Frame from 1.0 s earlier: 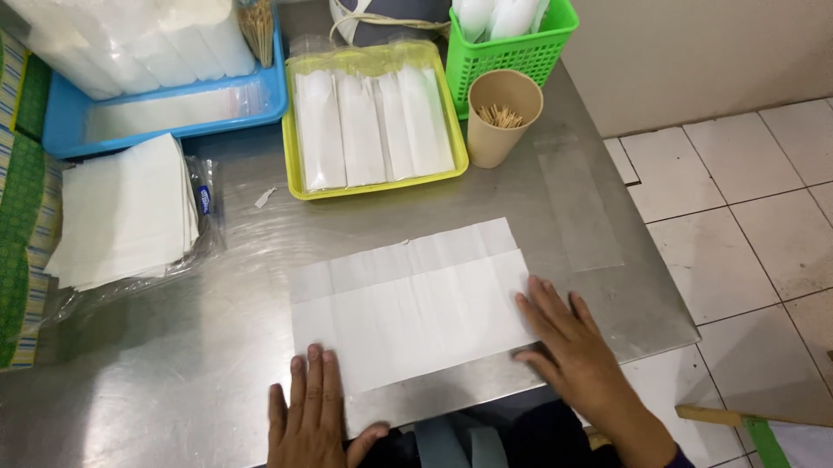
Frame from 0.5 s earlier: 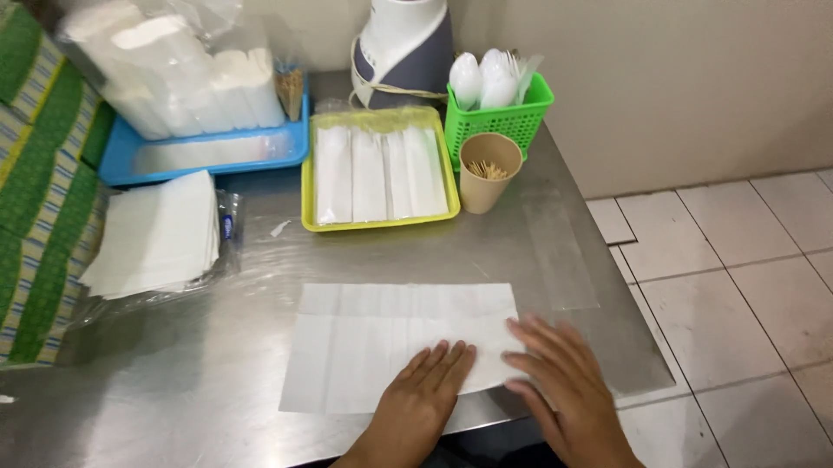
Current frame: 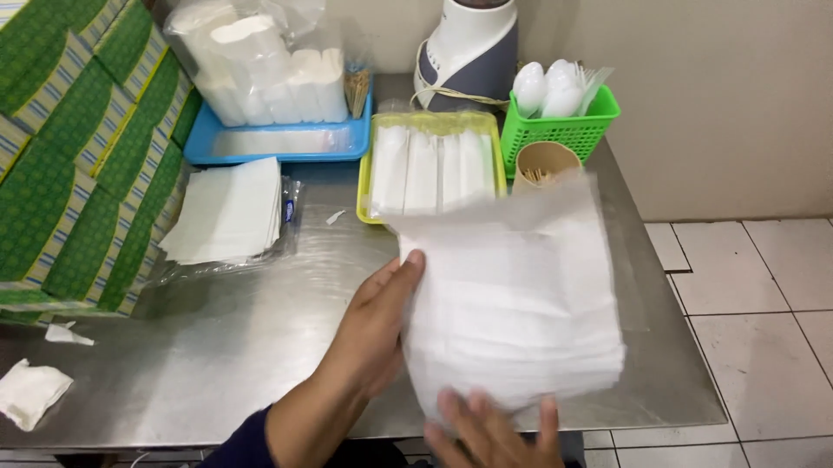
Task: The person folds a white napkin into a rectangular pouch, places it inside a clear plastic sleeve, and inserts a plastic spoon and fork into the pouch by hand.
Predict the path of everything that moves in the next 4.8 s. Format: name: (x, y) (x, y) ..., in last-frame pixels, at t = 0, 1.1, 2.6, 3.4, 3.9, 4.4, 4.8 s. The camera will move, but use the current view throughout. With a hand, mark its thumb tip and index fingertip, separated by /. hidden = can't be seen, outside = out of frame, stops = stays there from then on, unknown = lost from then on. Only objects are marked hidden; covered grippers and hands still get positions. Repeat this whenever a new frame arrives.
white paper napkin: (508, 296) (449, 319) (455, 307) (460, 325) (459, 331) (450, 328) (451, 320)
left hand: (420, 262)/(438, 263) (413, 440)/(419, 383) (419, 433)/(417, 394) (428, 428)/(429, 395) (430, 425)/(432, 387) (403, 421)/(419, 389) (408, 386)/(399, 344)
right hand: outside/(429, 405) (476, 422)/(466, 406) outside/(412, 388) outside/(416, 376) (445, 299)/(434, 243) (514, 411)/(497, 388) (509, 368)/(503, 353)

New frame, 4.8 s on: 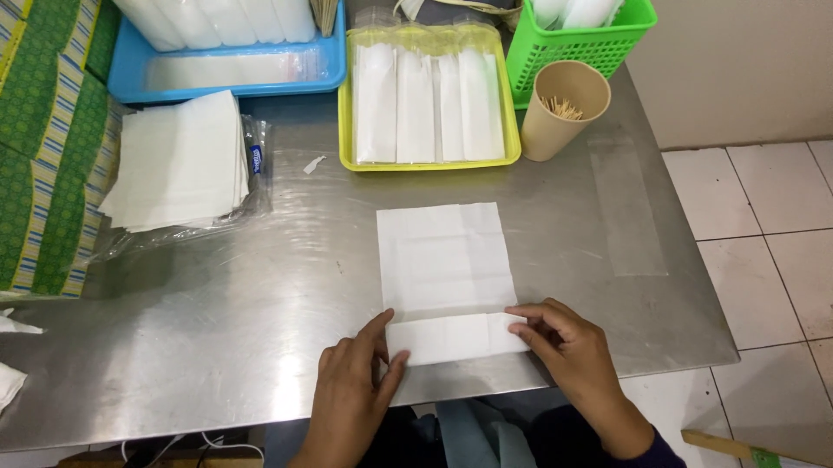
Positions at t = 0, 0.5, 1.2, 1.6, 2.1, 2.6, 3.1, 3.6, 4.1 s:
white paper napkin: (448, 282) (450, 283) (448, 286) (464, 294) (467, 303) (470, 321) stops
left hand: (403, 359)/(390, 314) (403, 363)/(394, 331) (404, 365)/(403, 334) (470, 443)/(455, 371) (454, 444)/(464, 370) (446, 414)/(441, 379) (424, 402)/(430, 368) (425, 374)/(411, 335) (430, 377)/(418, 344)
right hand: (513, 330)/(507, 314) (514, 328)/(508, 306) (456, 421)/(490, 326) (436, 394)/(400, 324) (441, 358)/(423, 287) (524, 395)/(513, 362) (539, 385)/(528, 357) (526, 356)/(527, 320) (536, 348)/(531, 313)

